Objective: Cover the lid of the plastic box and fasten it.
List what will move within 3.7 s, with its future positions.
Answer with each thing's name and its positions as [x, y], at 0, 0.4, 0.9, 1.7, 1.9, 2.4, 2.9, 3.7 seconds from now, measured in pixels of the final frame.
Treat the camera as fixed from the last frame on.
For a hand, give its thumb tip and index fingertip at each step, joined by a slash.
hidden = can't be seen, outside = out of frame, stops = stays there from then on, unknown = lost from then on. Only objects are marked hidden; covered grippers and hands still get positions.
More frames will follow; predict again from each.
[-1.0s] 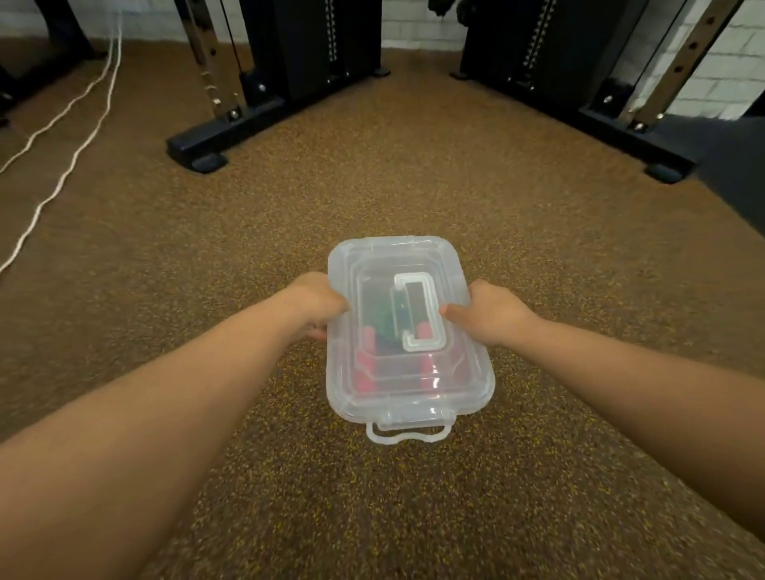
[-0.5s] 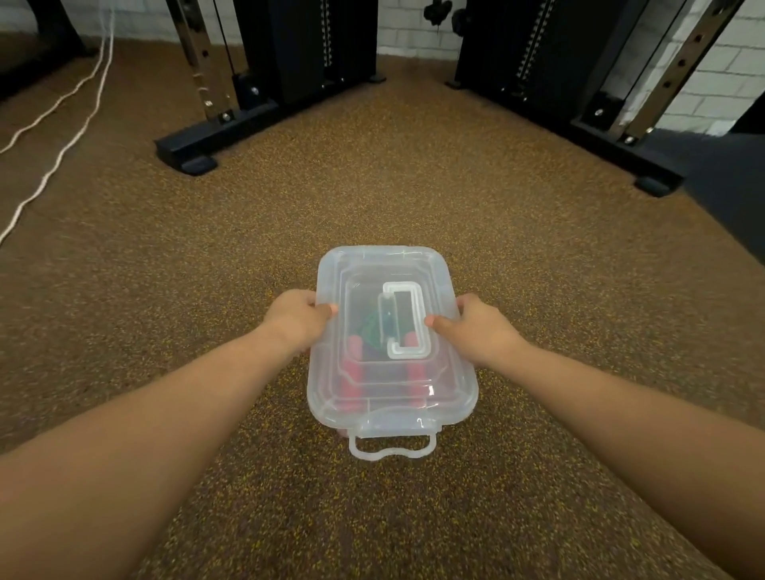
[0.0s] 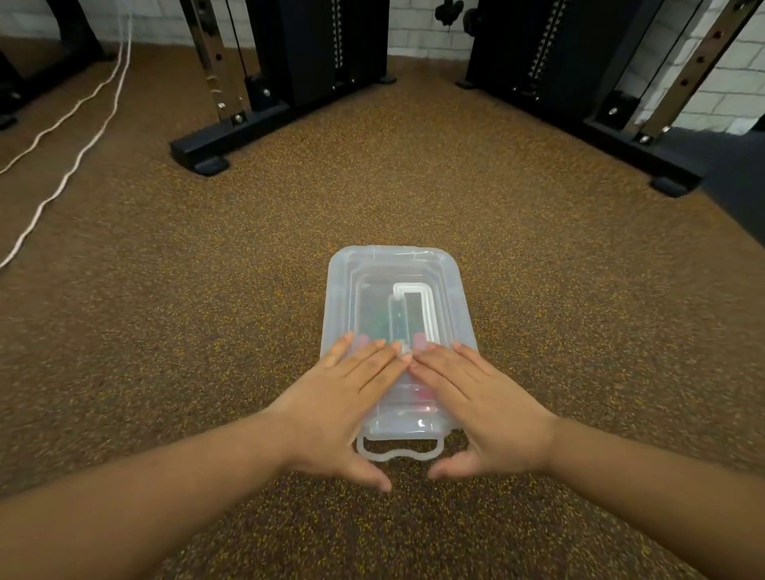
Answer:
left hand: [401, 482]/[407, 348] [387, 463]/[406, 345] [355, 485]/[390, 370] [381, 439]/[395, 375] [386, 426]/[404, 348] [392, 262]/[379, 232] [397, 267]/[377, 228] [419, 269]/[382, 239]
right hand: [423, 469]/[413, 363] [446, 475]/[418, 365] [428, 433]/[390, 413] [432, 419]/[418, 366] [434, 424]/[415, 368] [439, 250]/[439, 256] [404, 250]/[407, 237] [406, 254]/[406, 239]

